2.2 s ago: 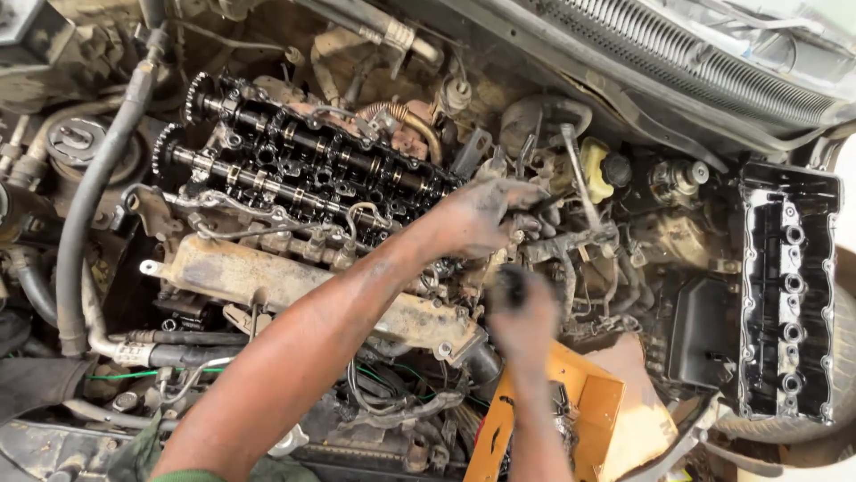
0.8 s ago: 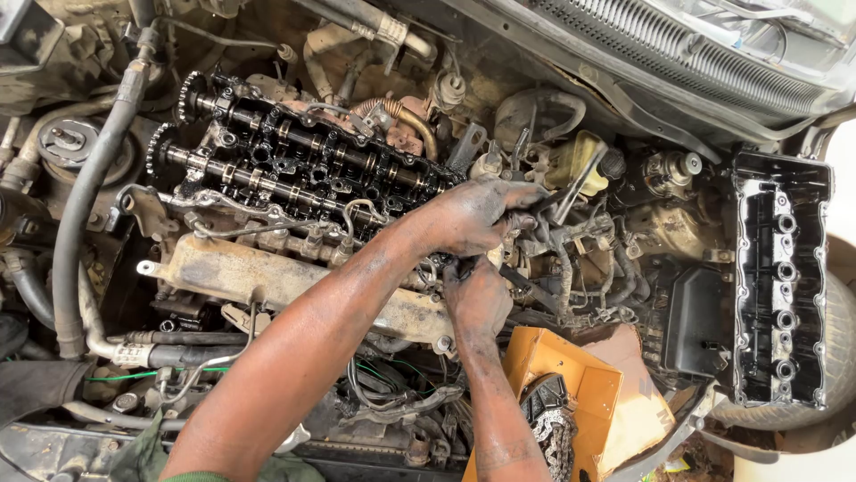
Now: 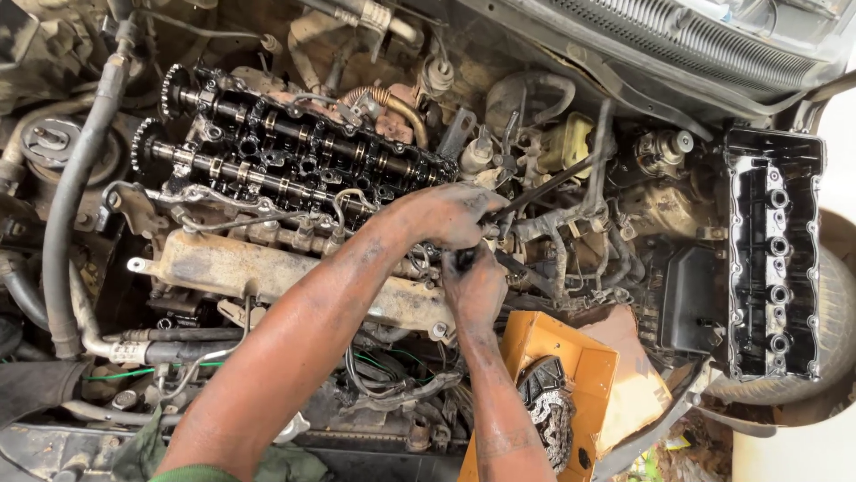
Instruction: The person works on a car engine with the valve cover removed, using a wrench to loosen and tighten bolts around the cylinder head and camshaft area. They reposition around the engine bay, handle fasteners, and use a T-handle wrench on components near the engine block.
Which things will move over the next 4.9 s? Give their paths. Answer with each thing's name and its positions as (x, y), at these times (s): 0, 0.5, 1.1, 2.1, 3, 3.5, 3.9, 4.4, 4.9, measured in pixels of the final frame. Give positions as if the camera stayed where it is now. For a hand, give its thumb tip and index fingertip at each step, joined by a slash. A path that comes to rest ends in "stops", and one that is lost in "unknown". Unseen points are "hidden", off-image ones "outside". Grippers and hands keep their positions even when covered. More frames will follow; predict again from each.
T-handle socket wrench: (538, 191) (542, 151) (507, 140) (539, 104) (527, 146) (523, 156) (519, 161) (524, 166) (526, 149)
left hand: (464, 237)/(506, 210) (468, 235)/(489, 208) (490, 212)/(485, 165) (465, 187)/(485, 152) (469, 215)/(497, 182) (458, 212)/(488, 188) (472, 194)/(481, 195) (471, 200)/(481, 194) (518, 186)/(528, 168)
right hand: (448, 252)/(472, 254) (480, 257)/(489, 246) (564, 356)/(568, 351) (469, 217)/(478, 208) (531, 179)/(538, 145) (520, 171)/(539, 153) (554, 151)/(560, 138) (570, 163)/(574, 137) (558, 116)/(541, 129)

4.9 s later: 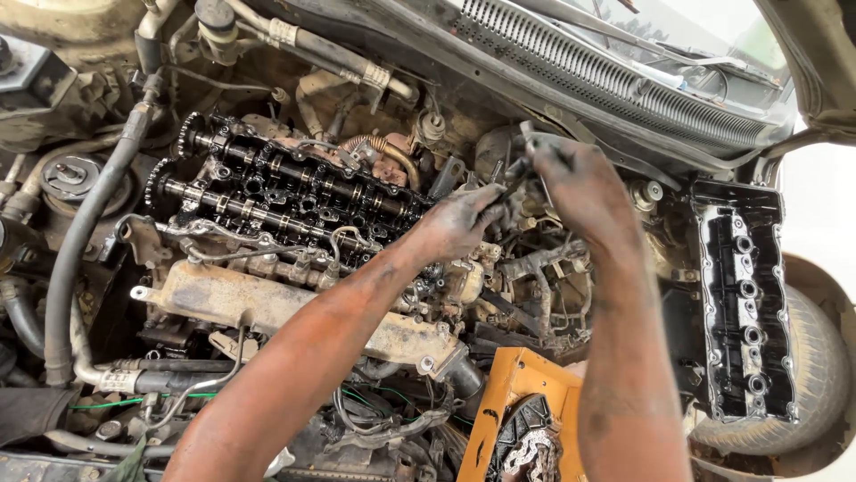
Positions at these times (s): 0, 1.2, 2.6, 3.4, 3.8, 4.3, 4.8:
T-handle socket wrench: (512, 185) (527, 190) (477, 141) (431, 138) (472, 144) (313, 217) (344, 422)
small dark bolt: hidden hidden hidden (565, 360) (551, 392) (547, 389) (542, 386)
left hand: (506, 218)/(516, 202) (508, 224)/(506, 195) (468, 199)/(473, 183) (445, 181)/(428, 152) (464, 165)/(461, 147) (311, 262)/(303, 246) outside/(319, 454)
right hand: (539, 156)/(526, 168) (578, 152)/(572, 165) (486, 261)/(466, 242) (552, 360)/(560, 354) (541, 394)/(548, 382) (557, 412)/(569, 396) (558, 439)/(567, 419)

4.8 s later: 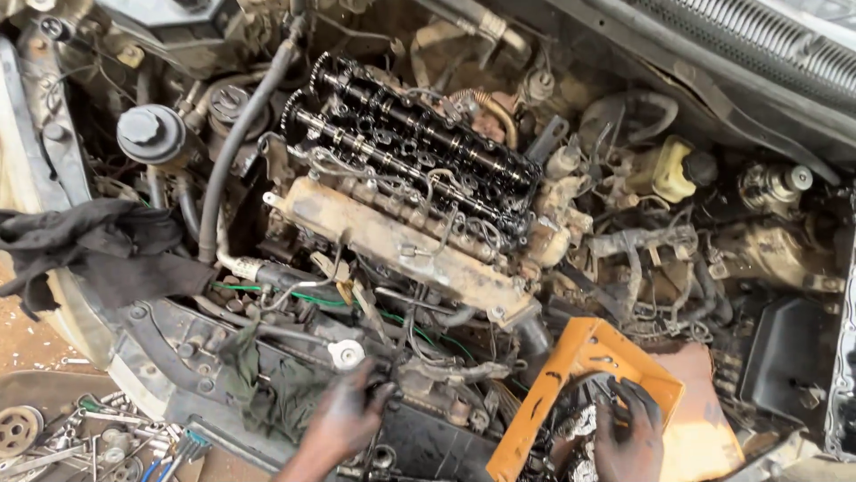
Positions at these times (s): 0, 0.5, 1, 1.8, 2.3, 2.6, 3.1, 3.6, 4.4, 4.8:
T-handle socket wrench: (399, 348) (423, 326) (426, 308) (414, 326) stops
cylinder head with camshafts and intake manifold: (408, 174) (408, 174) (408, 174) (398, 185) (395, 173) (392, 181) (392, 177) (390, 181) (397, 180) (397, 179)
left hand: (388, 386)/(370, 355) (405, 364)/(398, 345) (418, 330)/(410, 314) (340, 88)/(332, 82) (290, 99)/(286, 98) (298, 117)/(284, 125) (294, 102)/(281, 115) (282, 108)/(279, 114) (295, 101)/(286, 112) (296, 97)/(282, 116)
right hand: (600, 402)/(614, 386) (587, 401)/(599, 381) (574, 402)/(585, 384) (535, 235)/(572, 239) (516, 235)/(542, 229) (513, 236)/(538, 231) (521, 241)/(545, 237) (518, 241)/(530, 235) (521, 239)/(534, 239) (521, 234)/(562, 252)

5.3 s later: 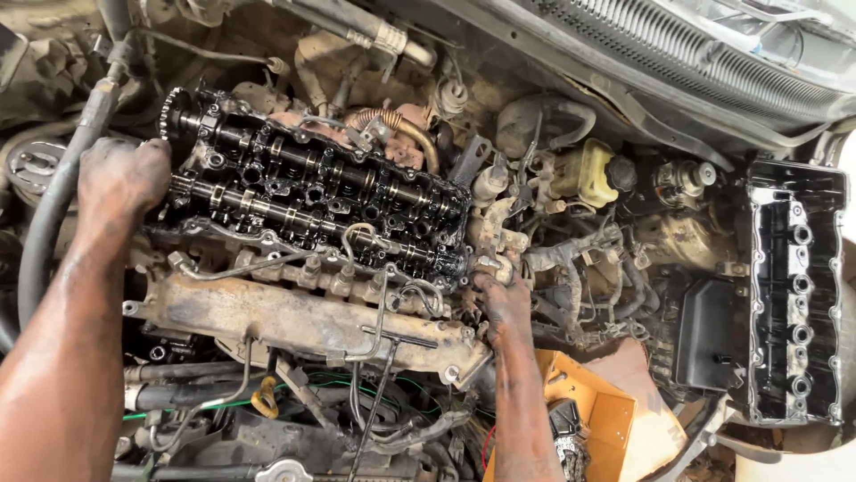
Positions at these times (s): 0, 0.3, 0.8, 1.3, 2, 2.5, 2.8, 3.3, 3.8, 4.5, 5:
cylinder head with camshafts and intake manifold: (318, 230) (316, 228) (311, 228) (313, 226) (302, 226) (313, 224) (317, 224) (316, 217) (316, 225) (312, 230) (320, 227)
left hand: (156, 145)/(146, 170) (154, 146)/(142, 164) (159, 166)/(166, 166) (162, 144)/(149, 155) (157, 146)/(141, 160) (168, 149)/(143, 163) (174, 149)/(145, 163) (165, 151)/(154, 160) (156, 167)/(165, 170) (133, 202)/(138, 191) (182, 160)/(147, 172)
right hand: (476, 279)/(484, 267) (475, 278)/(487, 268) (462, 257)/(519, 268) (469, 261)/(516, 265) (500, 251)/(475, 268) (477, 243)/(492, 263) (478, 241)/(494, 259) (492, 241)/(526, 245) (503, 263)/(503, 246) (489, 266)/(493, 249) (480, 259)/(505, 240)

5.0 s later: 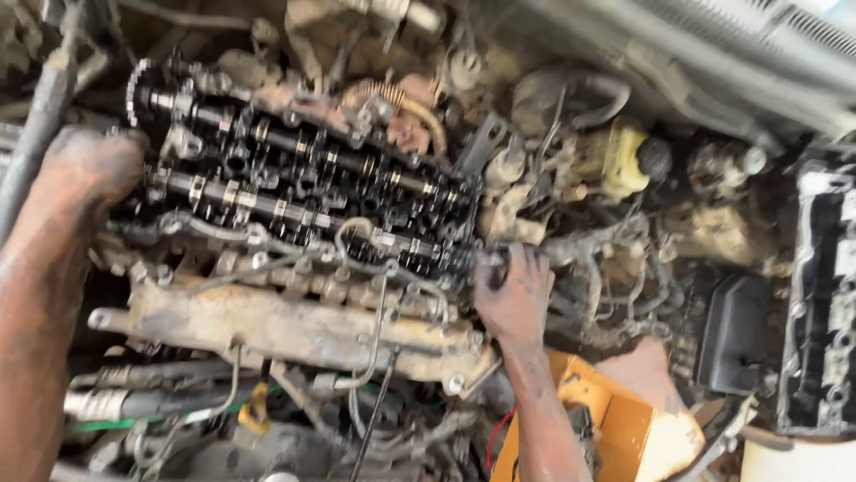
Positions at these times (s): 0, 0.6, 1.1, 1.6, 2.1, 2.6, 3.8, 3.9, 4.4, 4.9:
cylinder head with camshafts and intake manifold: (301, 218) (301, 213) (302, 215) (302, 207) (301, 207) (298, 207) (304, 201) stops
left hand: (134, 138)/(94, 151) (125, 132)/(111, 146) (133, 129)/(102, 138) (126, 130)/(125, 145) (123, 124)/(105, 141) (121, 127)/(105, 144) (119, 118)/(106, 137) (118, 120)/(107, 138) (124, 124)/(114, 138) (116, 121)/(108, 136)
right hand: (484, 255)/(513, 233) (485, 247)/(512, 205) (483, 238)/(509, 207) (449, 271)/(458, 217) (476, 250)/(479, 214) (493, 235)/(474, 214) (471, 234)/(478, 225) (464, 236)/(479, 226) (478, 227)/(490, 236) (461, 233)/(483, 233)

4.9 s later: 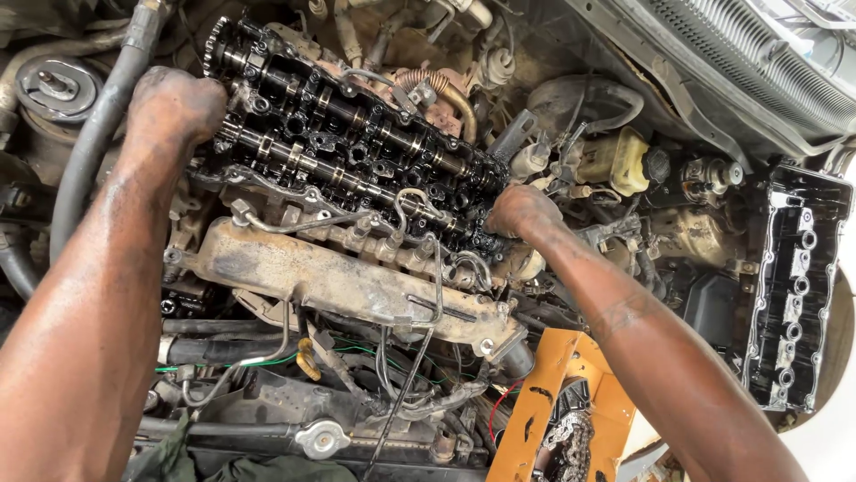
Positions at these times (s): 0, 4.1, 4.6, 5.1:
right hand: (486, 229)/(505, 231) (506, 226)/(538, 217) (510, 225)/(541, 213) (512, 227)/(533, 220)

